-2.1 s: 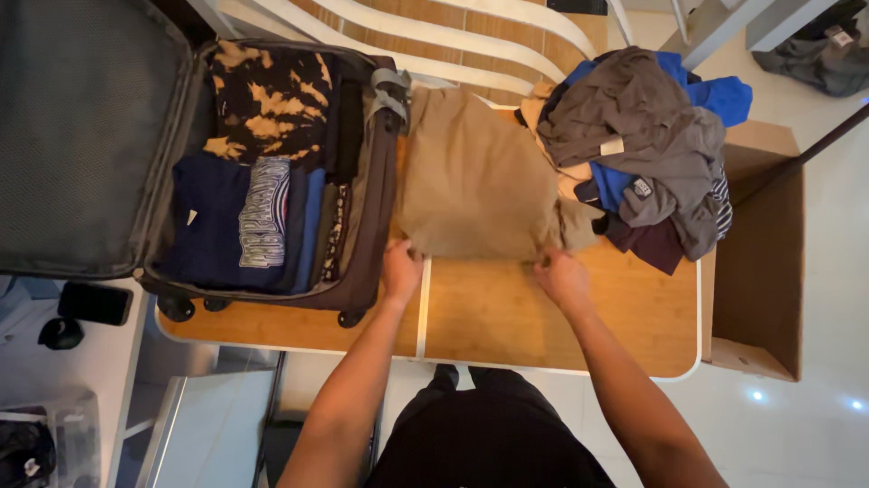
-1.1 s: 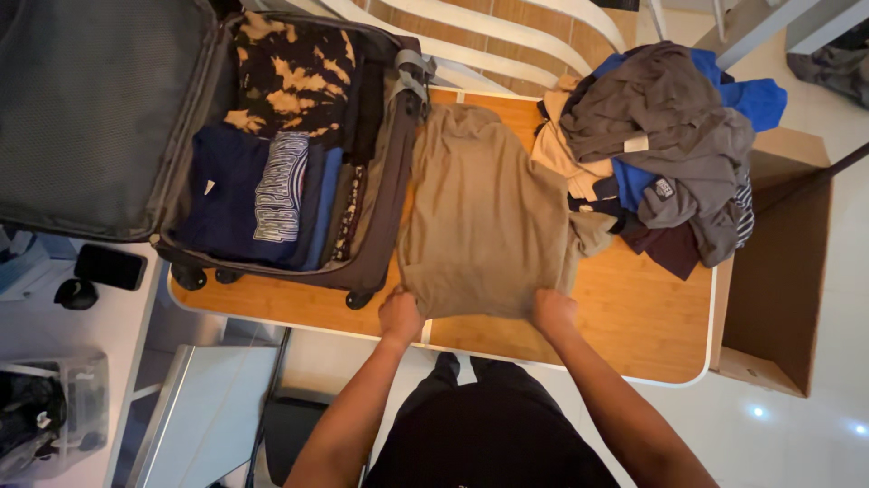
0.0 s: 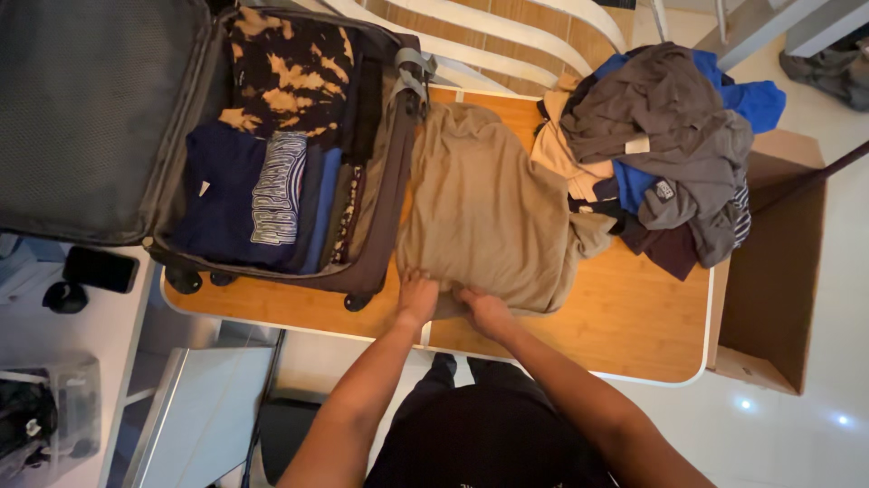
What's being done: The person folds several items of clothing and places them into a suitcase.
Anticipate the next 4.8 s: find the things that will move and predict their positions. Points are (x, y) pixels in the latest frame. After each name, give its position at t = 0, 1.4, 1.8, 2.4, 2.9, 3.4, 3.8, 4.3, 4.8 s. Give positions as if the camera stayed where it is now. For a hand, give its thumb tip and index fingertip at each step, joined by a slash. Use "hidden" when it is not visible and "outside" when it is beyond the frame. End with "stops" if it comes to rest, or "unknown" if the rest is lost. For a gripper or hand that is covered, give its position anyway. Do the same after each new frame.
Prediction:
tan t-shirt: (482, 217) (481, 235) (485, 238) (485, 237) (486, 232) (483, 219) (518, 233) (542, 237) (577, 247)
left hand: (430, 291)/(437, 285) (537, 324)/(533, 316) (509, 330)/(507, 329) (539, 303)/(533, 296) (581, 249)/(583, 228) (583, 251)/(583, 242) (629, 264)/(637, 248) (658, 256)/(661, 257) (731, 294)/(732, 294)
right hand: (471, 312)/(463, 297) (560, 275)/(569, 274) (584, 292)/(580, 290) (593, 304)/(592, 303) (600, 274)/(593, 276) (585, 274)/(587, 272) (640, 316)/(627, 307) (670, 323)/(667, 316) (699, 357)/(705, 357)

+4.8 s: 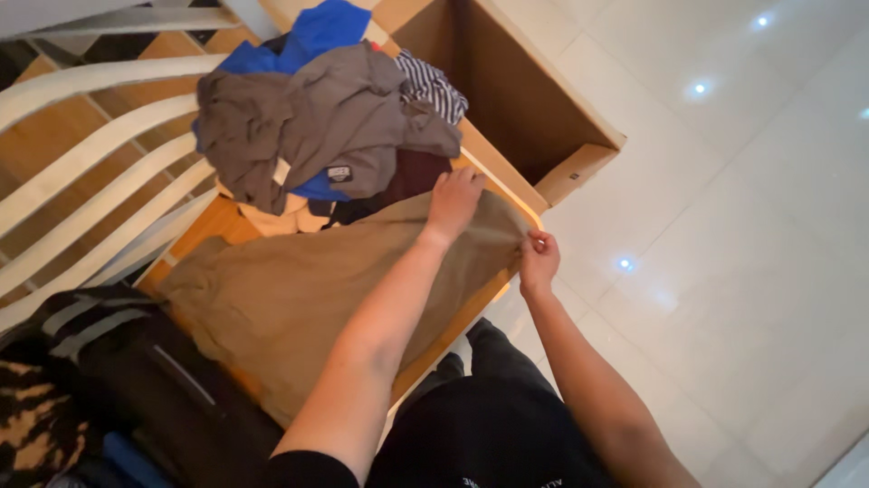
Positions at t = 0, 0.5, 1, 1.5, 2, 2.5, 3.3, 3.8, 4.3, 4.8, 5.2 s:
tan t-shirt: (339, 291) (337, 282) (340, 282) (334, 291) (335, 305) (335, 305) (337, 306) (333, 307) (334, 303) (324, 273) (330, 274)
left hand: (477, 191)/(480, 188) (422, 191)/(423, 193) (439, 192)/(439, 194) (443, 201)/(451, 189) (386, 297)/(381, 289) (323, 399)/(315, 402) (299, 417)/(304, 422) (302, 427)/(307, 426) (326, 417)/(329, 413) (263, 356)/(252, 355) (278, 383)/(262, 383)
right hand: (525, 239)/(530, 233) (526, 233)/(532, 230) (531, 241)/(539, 234) (526, 239)/(532, 236) (462, 264)/(468, 250) (388, 337)/(383, 322) (383, 389)/(362, 368) (379, 391)/(369, 383) (361, 366)/(358, 361) (321, 299)/(318, 295) (362, 324)/(352, 308)

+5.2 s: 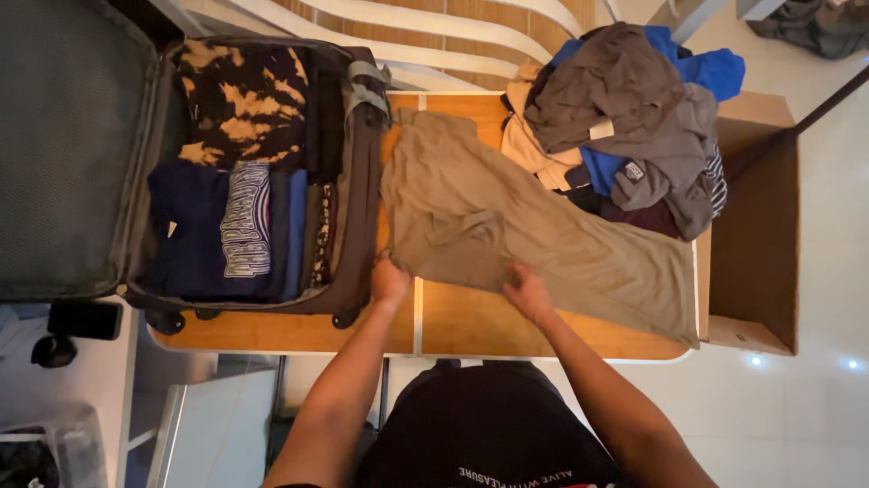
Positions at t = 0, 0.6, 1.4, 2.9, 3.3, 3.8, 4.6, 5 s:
tan t-shirt: (520, 228) (514, 239) (505, 247) (504, 249) (507, 254) (498, 252) (494, 248) (485, 254)
left hand: (402, 262)/(388, 249) (389, 292)/(391, 294) (438, 295)/(420, 272) (402, 310)/(396, 319) (405, 307)/(403, 310) (462, 302)/(463, 300) (520, 284)/(519, 274) (513, 294)/(519, 278)
right hand: (506, 283)/(507, 265) (500, 301)/(497, 292) (493, 268)/(500, 244) (483, 306)/(486, 286) (481, 326)/(474, 309) (518, 323)/(521, 309) (593, 328)/(602, 302) (608, 325)/(612, 307)

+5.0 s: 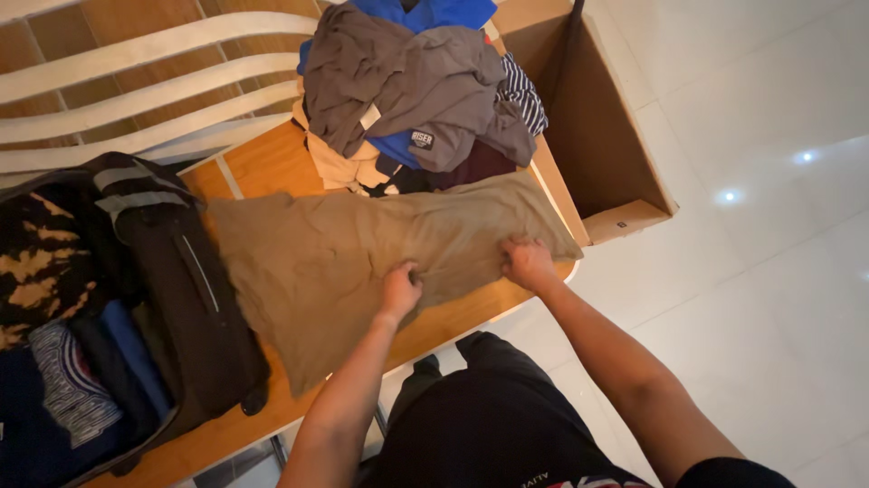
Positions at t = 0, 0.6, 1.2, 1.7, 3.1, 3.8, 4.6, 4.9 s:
left hand: (418, 280)/(416, 264) (386, 277)/(374, 267) (426, 289)/(423, 281) (417, 294)/(417, 298) (415, 205)/(424, 197) (414, 256)/(412, 247) (368, 248)/(368, 232) (357, 207)/(349, 201)
right hand: (507, 265)/(503, 247) (487, 212)/(490, 204) (538, 218)/(537, 222) (553, 192)/(554, 203) (509, 202)/(509, 201) (513, 254)/(518, 243) (505, 186)/(512, 184) (514, 148)/(522, 144)

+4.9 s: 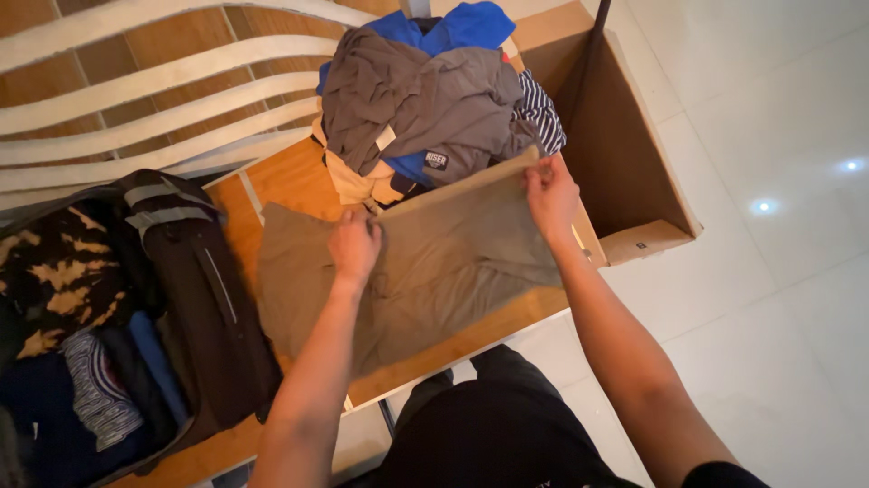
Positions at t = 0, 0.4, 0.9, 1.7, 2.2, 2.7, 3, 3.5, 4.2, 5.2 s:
tan t-shirt: (401, 271) (401, 261) (408, 256) (403, 249) (406, 257) (416, 254) (419, 267) stops
left hand: (376, 227)/(368, 221) (416, 268)/(412, 257) (461, 277)/(455, 261) (471, 250)/(468, 248) (491, 299)/(484, 287) (487, 298)/(488, 299) (481, 319)/(485, 317) (426, 300)/(426, 282) (478, 287)/(475, 281) (398, 297)/(391, 286)
right hand: (531, 172)/(539, 168) (549, 218)/(554, 209) (537, 272)/(543, 246) (548, 207)/(547, 207) (569, 245)/(564, 258) (593, 240)/(588, 248) (601, 267)/(612, 269) (554, 240)/(542, 227) (548, 242)/(544, 229) (478, 272)/(477, 257)

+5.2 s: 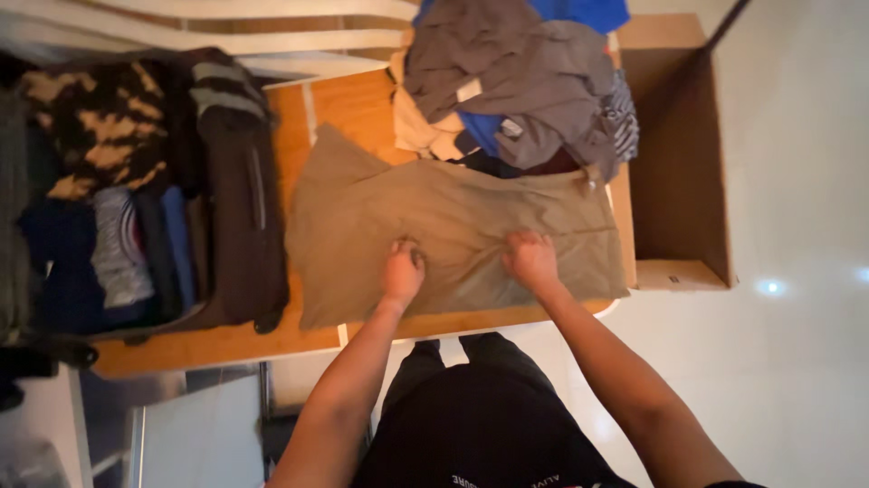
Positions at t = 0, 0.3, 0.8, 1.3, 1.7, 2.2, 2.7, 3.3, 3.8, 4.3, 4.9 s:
tan t-shirt: (448, 237) (426, 235) (423, 227) (420, 229) (422, 228) (427, 233) (440, 224) stops
left hand: (419, 257)/(415, 244) (353, 265)/(342, 255) (324, 285)/(304, 275) (316, 308)/(313, 299) (345, 292)/(358, 292) (333, 276)/(363, 278) (360, 281)/(363, 284) (368, 287)/(370, 286) (363, 287)/(368, 291) (361, 287)/(365, 291) (347, 293)/(348, 292)
right hand: (506, 257)/(509, 242) (449, 251)/(453, 233) (389, 227)/(389, 200) (376, 212)/(374, 198) (376, 229)/(372, 220) (413, 280)/(408, 275) (439, 296)/(437, 288) (431, 233)/(437, 233) (433, 306)/(425, 284) (444, 294)/(438, 285) (447, 304)/(444, 293)

